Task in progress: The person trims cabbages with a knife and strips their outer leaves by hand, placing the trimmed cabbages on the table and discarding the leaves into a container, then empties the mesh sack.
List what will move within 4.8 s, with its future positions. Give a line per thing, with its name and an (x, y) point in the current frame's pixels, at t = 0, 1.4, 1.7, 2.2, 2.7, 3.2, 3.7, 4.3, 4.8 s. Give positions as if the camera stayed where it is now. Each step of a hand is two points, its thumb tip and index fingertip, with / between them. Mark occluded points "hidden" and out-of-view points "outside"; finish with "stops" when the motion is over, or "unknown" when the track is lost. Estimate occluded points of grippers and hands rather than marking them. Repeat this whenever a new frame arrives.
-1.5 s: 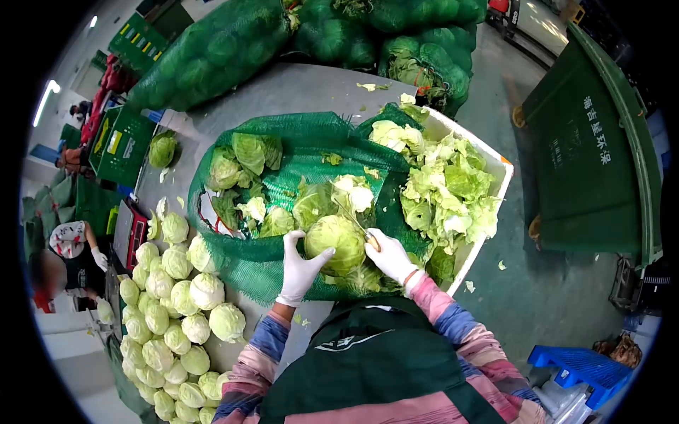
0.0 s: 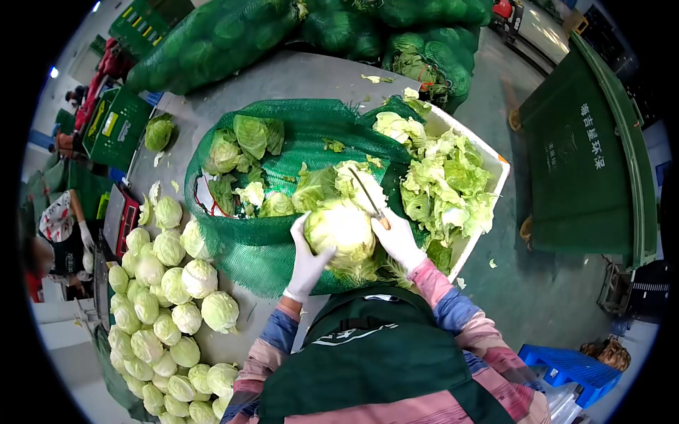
large pale green cabbage: (339, 233) (333, 215) (339, 216) (326, 215) (330, 218) (339, 227) (322, 232) (336, 228) (318, 246)
knife with wooden handle: (370, 200) hidden (352, 181) (350, 186) (354, 196) (359, 211) (363, 223) (345, 186) (375, 208)
left hand: (336, 247)/(306, 215) (331, 231)/(301, 216) (336, 233)/(310, 209) (336, 232)/(292, 202) (346, 239)/(301, 200) (348, 251)/(312, 214) (315, 240)/(297, 230) (342, 252)/(308, 213) (316, 278)/(282, 240)
right hand: (372, 221)/(372, 212) (353, 216)/(375, 186) (345, 193)/(358, 182) (346, 198)/(355, 190) (348, 205)/(354, 184) (346, 195)/(365, 191) (361, 235)/(376, 230) (340, 199)/(355, 199) (375, 220)/(387, 213)

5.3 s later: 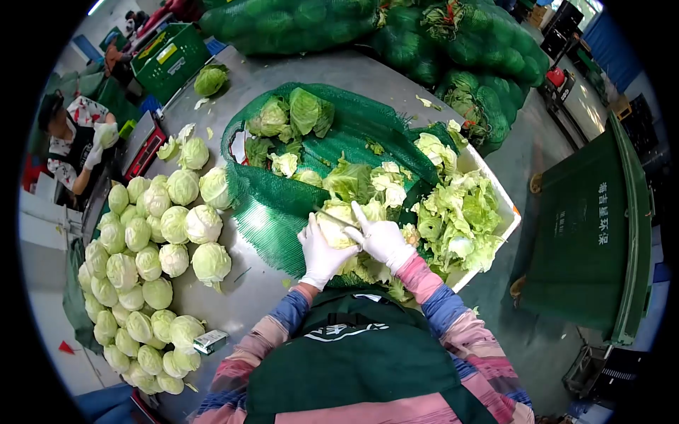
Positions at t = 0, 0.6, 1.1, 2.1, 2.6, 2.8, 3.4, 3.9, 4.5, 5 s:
large pale green cabbage: (336, 226) (337, 229) (337, 228) (337, 244) (291, 228) (254, 225) (175, 191) (123, 195) (143, 125) (143, 125)
knife with wooden handle: (343, 222) (338, 216) (334, 211) (358, 225) (404, 213) (458, 216) (390, 231) (388, 229) (385, 223) (401, 216)
left hand: (356, 248)/(311, 215) (349, 257)/(309, 222) (355, 249)/(321, 221) (334, 260)/(318, 224) (260, 233)/(295, 222) (300, 247)/(295, 214) (194, 208)/(184, 196) (131, 202)/(107, 200) (321, 106)/(292, 87) (329, 114)/(306, 92)
right hand: (348, 231)/(355, 200) (382, 204)/(388, 206) (339, 225)/(359, 204) (348, 251)/(369, 214) (398, 233)/(416, 212) (447, 238)/(478, 224) (386, 243)/(392, 228) (381, 238)/(390, 229) (379, 232)/(387, 225) (392, 234)/(395, 233)

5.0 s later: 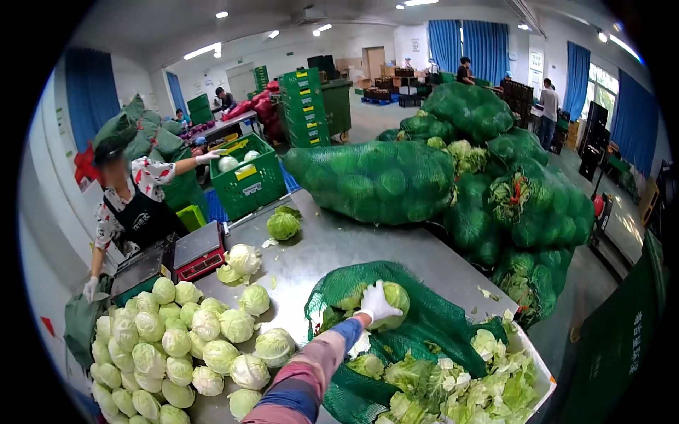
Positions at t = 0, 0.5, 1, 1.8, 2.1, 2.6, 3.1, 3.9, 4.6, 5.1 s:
round green cabbage: (387, 304) (428, 406) (432, 406) (407, 417) (403, 411) (385, 414) (393, 409) (391, 408) (390, 409) (407, 408)
knife with wooden handle: (445, 408) (461, 403) (444, 413) (434, 407) (434, 404) (432, 398) hidden hidden hidden hidden
left hand: (399, 312)/(380, 284) outside/(428, 383) outside/(428, 386) (417, 421)/(412, 396) outside/(399, 393) outside/(374, 398) (397, 419)/(379, 400) outside/(387, 392) outside/(380, 397) outside/(399, 391)
right hand: outside/(436, 422) (454, 409)/(462, 400) outside (429, 415)/(431, 410) (424, 420)/(431, 409) (430, 410)/(438, 399) (441, 408)/(441, 400) (412, 412)/(416, 402) (446, 399)/(446, 405) (442, 400)/(454, 386)

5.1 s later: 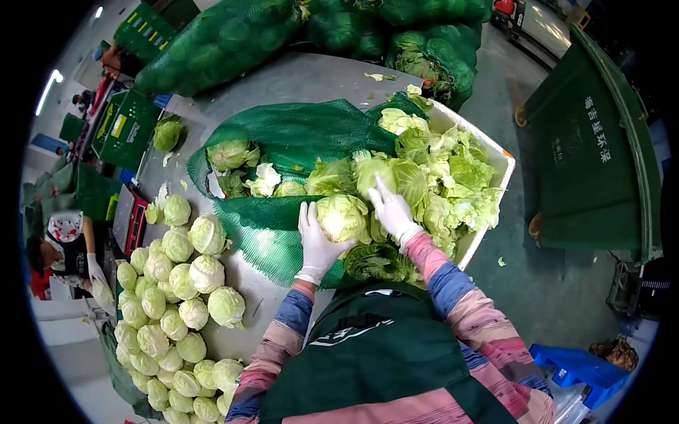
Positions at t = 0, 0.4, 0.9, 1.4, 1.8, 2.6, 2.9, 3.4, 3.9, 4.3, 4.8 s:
round green cabbage: (341, 219) (338, 215) (341, 232) (326, 224) (279, 219) (319, 209) (329, 211) (331, 216) (316, 243) (325, 241) (285, 237)
knife with wooden handle: hidden (333, 203) (345, 197) (354, 191) (354, 188) (356, 178) (355, 192) (344, 197) (334, 202) (327, 205) (377, 202)
left hand: (349, 239)/(311, 202) (356, 230)/(311, 197) (345, 259)/(313, 216) (332, 230)/(308, 211) (259, 228)/(296, 207) (324, 251)/(284, 199) (338, 229)/(295, 204) (346, 235)/(304, 209) (314, 248)/(293, 235) (326, 252)/(300, 231) (265, 253)/(276, 235)
right hand: (369, 194)/(376, 174) (345, 212)/(344, 184) (387, 171)/(389, 166) (343, 202)/(348, 210) (388, 198)/(397, 185) (346, 199)/(341, 189) (353, 202)/(359, 194) (340, 218)/(345, 196) (344, 212)/(367, 173) (329, 223)/(331, 212) (400, 207)/(409, 198)

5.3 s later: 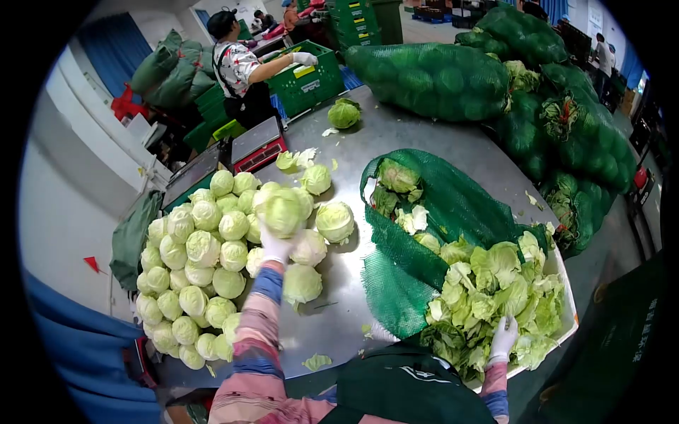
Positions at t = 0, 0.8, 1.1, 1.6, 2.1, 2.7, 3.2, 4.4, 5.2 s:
round green cabbage: (281, 210) (316, 131) stops
small yellowish green cabbage: (397, 176) (394, 178) (389, 175) (389, 184) (417, 182) (409, 210) (423, 259) (419, 264) (472, 283)
knife with wooden handle: (508, 316) (469, 280) (470, 280) (474, 278) (470, 285) (480, 287) (465, 258) (444, 263) (461, 283)
open green mesh sack: (437, 223) (437, 223) (437, 223) (433, 228) (442, 219) (444, 221) (440, 228) (418, 226) (418, 226)
left hand: (256, 214)/(260, 209) (412, 185)/(391, 175) (407, 171)/(373, 164) (383, 183)/(375, 187) (418, 163)/(404, 172) (420, 181)/(403, 178) (424, 252)/(411, 237) (408, 247)/(397, 246) (475, 296)/(464, 262)
right hand: (500, 320)/(504, 316) (468, 287)/(468, 281) (467, 281)/(466, 279) (469, 286)/(468, 286) (466, 291)/(467, 288) (470, 295)/(468, 295) (453, 264)/(459, 259) (430, 268)/(438, 266) (482, 312)/(490, 303)

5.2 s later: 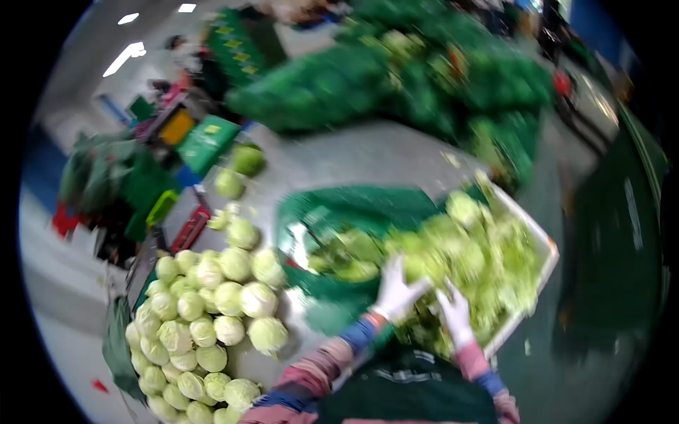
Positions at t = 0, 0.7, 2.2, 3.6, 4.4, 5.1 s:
small yellowish green cabbage: (418, 269) (386, 291) hidden (401, 281) (405, 279) (384, 304)
knife with wooden handle: (409, 272) (431, 282) hidden (409, 282) (419, 266) (393, 294)
left hand: (426, 281)/(400, 254) (393, 300)/(360, 275) (409, 284)/(391, 266) (411, 303)/(380, 265) (415, 289)/(387, 260) (386, 304)/(363, 292)
right hand: (438, 293)/(445, 280) (431, 300)/(431, 289) (396, 337)/(351, 270) (421, 294)/(429, 293) (431, 272)/(432, 274) (398, 305)/(405, 283)

